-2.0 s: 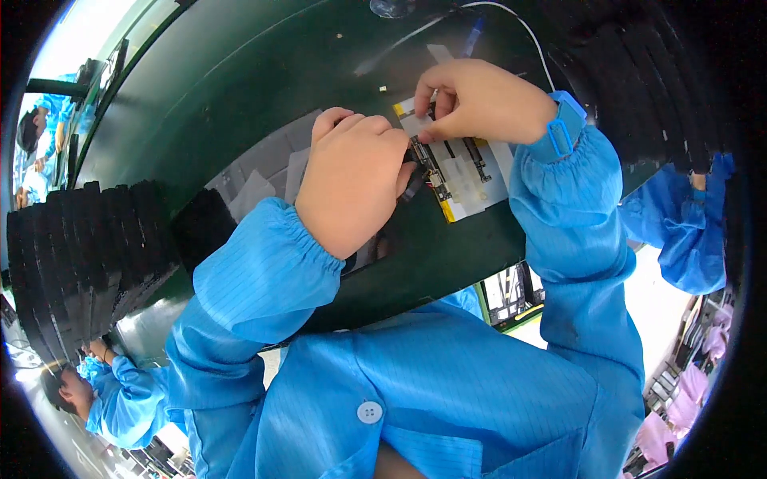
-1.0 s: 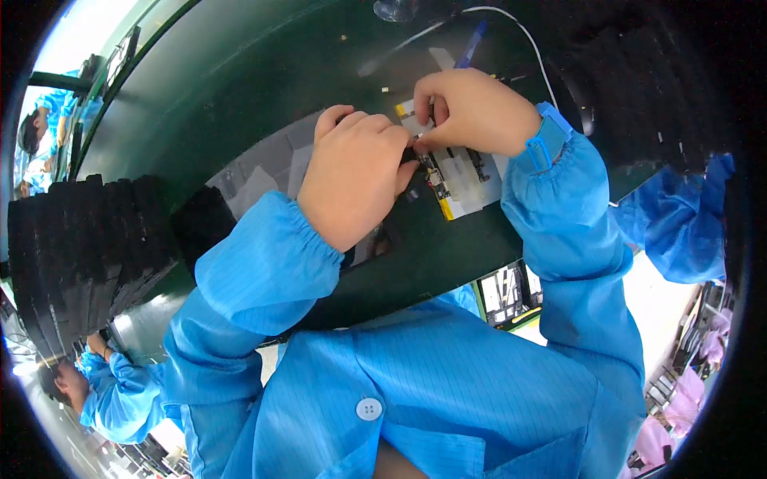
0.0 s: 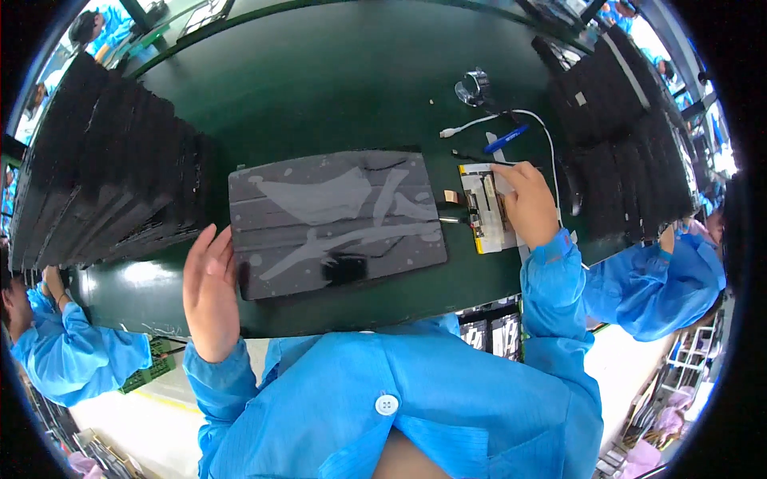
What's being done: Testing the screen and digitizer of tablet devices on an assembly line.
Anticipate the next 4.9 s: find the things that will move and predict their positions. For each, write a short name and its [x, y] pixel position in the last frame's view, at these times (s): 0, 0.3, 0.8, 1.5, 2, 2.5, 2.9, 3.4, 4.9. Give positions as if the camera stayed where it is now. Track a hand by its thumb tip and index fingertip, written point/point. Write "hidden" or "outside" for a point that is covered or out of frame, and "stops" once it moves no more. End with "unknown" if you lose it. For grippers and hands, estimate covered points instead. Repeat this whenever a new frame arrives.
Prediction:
tablet screen assembly: [337, 222] [335, 220] [350, 185] [359, 178] [337, 190] [352, 162] [356, 169] [344, 180] [354, 176]
left hand: [209, 261]/[210, 227] [214, 161]/[258, 170] [231, 139]/[279, 145] [240, 138]/[280, 141] [225, 143]/[270, 132] [223, 155]/[257, 140] [260, 175]/[280, 157] [270, 175]/[273, 164] [291, 180]/[304, 145]
right hand: [515, 193]/[497, 168] [507, 187]/[495, 166] [351, 294]/[372, 256] [347, 304]/[358, 283] [246, 136]/[246, 119] [244, 194]/[234, 176] [294, 257]/[262, 219] [399, 250]/[373, 225] [341, 225]/[331, 179]

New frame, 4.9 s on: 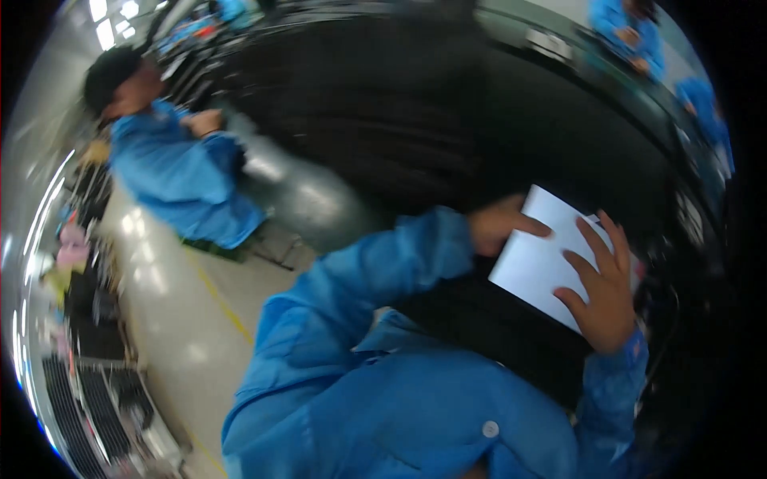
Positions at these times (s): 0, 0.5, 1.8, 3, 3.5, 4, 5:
tablet screen assembly: [557, 257] [560, 262] [562, 261] [555, 262] [556, 254] [559, 262] [520, 243]
left hand: [549, 235]/[555, 212] [554, 214]/[552, 208] [526, 172]/[548, 195] [508, 164]/[536, 186] [503, 158]/[520, 173] [513, 165]/[543, 192] [472, 149]/[498, 168]
right hand: [558, 293]/[573, 257] [649, 271]/[629, 290] [585, 315]/[581, 297] [600, 335]/[627, 322] [569, 343]/[580, 337] [570, 337]/[580, 336] [621, 314]/[625, 305]

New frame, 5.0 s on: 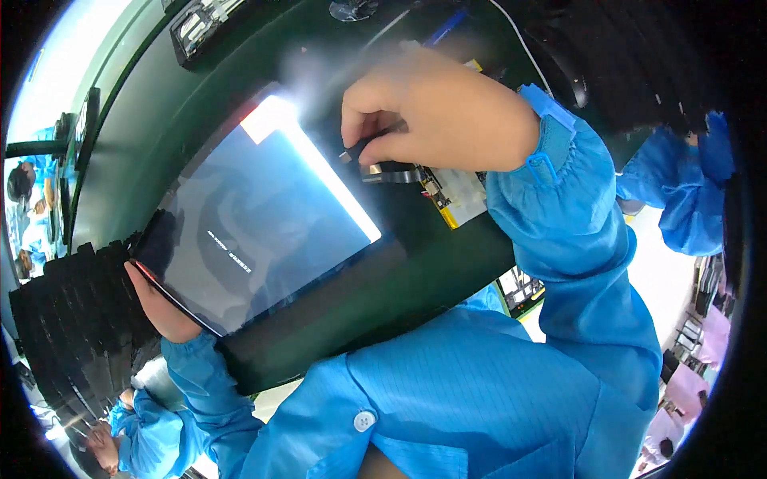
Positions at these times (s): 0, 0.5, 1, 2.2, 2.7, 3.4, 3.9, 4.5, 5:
tablet screen assembly: [254, 216] [262, 216] [252, 214] [261, 207] [248, 221] [247, 223] [247, 221] [252, 232] [265, 238]
black USB cable: [360, 148] [366, 154] [350, 151] [437, 86] [437, 86] [425, 83] [433, 81] [413, 128] [395, 169]
left hand: [134, 271]/[155, 244] [133, 268]/[159, 238] [140, 276]/[148, 243] [147, 232]/[177, 212] [143, 235]/[169, 225] [149, 232]/[179, 217] [146, 225]/[189, 200] [149, 252]/[189, 228] [129, 291]/[114, 275]
right hand: [368, 155]/[362, 135] [371, 166]/[365, 146] [361, 160]/[356, 140] [499, 50]/[482, 30] [552, 57]/[541, 29] [412, 109]/[392, 94] [408, 107]/[398, 94] [433, 103]/[408, 94] [433, 139]/[419, 137]

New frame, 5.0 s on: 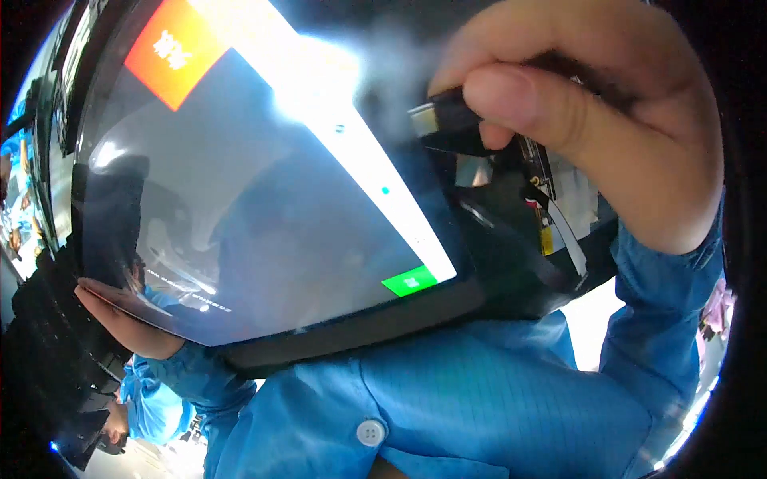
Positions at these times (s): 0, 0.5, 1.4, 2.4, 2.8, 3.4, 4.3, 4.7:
tablet screen assembly: [258, 186] [243, 179] [229, 214] [236, 201] [249, 185] [246, 177] [238, 201] [245, 184]
black USB cable: [461, 120] [418, 121] outside [565, 85] [532, 102] [691, 241] stops
left hand: [102, 295]/[83, 279] [96, 277]/[86, 259] [87, 270]/[106, 245] [92, 253]/[114, 231] [99, 246]/[120, 215] [99, 244]/[126, 196] [95, 279]/[121, 240] [97, 282]/[120, 231]
right hand: [577, 125]/[548, 107] [653, 163]/[640, 154] unknown

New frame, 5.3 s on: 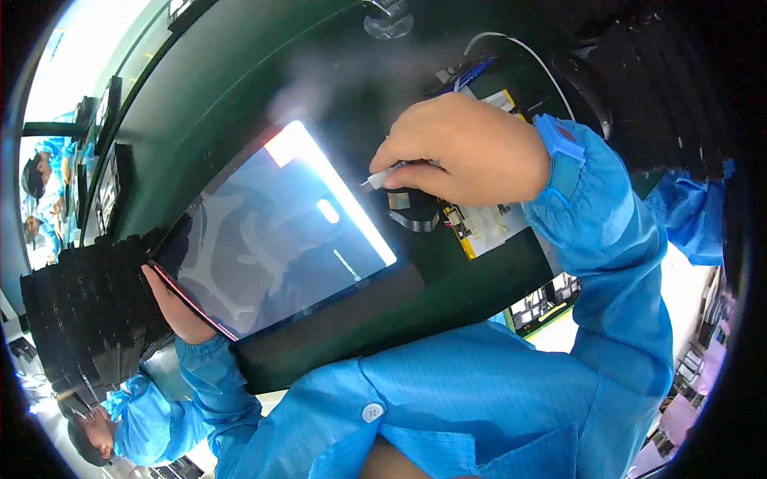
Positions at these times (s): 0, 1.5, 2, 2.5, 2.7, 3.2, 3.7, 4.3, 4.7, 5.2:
white USB cable: [467, 50] [448, 61] [431, 112] [432, 116] [432, 116] [432, 116] [441, 85] [461, 35] [433, 52] [433, 52]
blue pen: [470, 75] [470, 75] [470, 75] [461, 108] [437, 61] [306, 117] stops
right hand: [394, 183]/[386, 171] [386, 182]/[380, 170] [467, 93]/[458, 86] [484, 99]/[467, 87] [459, 66]/[440, 46] [396, 219]/[330, 97] [403, 160]/[380, 141] [409, 121]/[394, 78] [472, 106]/[470, 100] [468, 102]/[468, 92]

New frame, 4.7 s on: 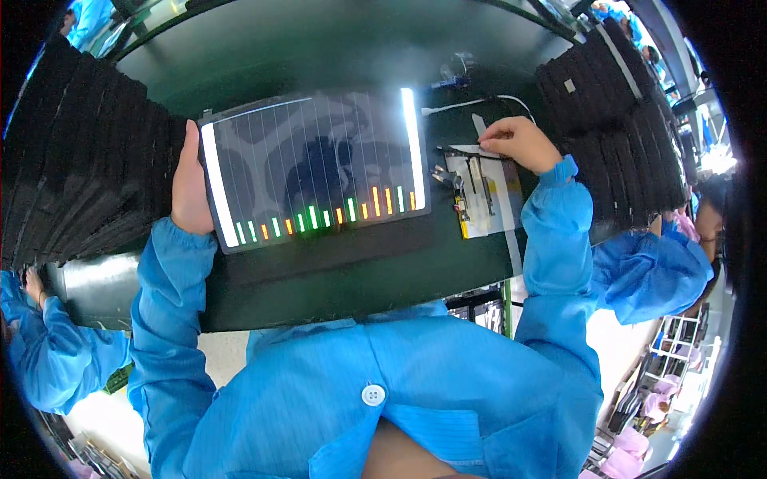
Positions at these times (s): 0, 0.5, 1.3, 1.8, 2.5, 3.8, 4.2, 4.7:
tablet screen assembly: [315, 166] [314, 164] [315, 166] [314, 171] [338, 206] [330, 191] [322, 146] [299, 16]
black foam pad: [330, 249] [330, 249] [330, 249] [330, 249] [330, 249] [330, 249] [361, 191] [317, 37]
blue pen: [446, 83] [446, 83] [446, 83] [446, 83] [446, 83] [483, 189] [519, 148] [491, 125]
left hand: [196, 124]/[247, 123] [195, 120]/[239, 119] [189, 122]/[225, 116] [188, 121]/[230, 115] [268, 264]/[300, 265] [307, 275]/[319, 236] [292, 210]/[307, 173] [285, 46]/[278, 34]
right hand: [484, 147]/[482, 143] [482, 143]/[481, 139] [449, 192]/[448, 141] [446, 181]/[451, 137] [449, 85]/[431, 73] [433, 187]/[450, 190] [481, 130]/[490, 137] [496, 80]/[478, 50]

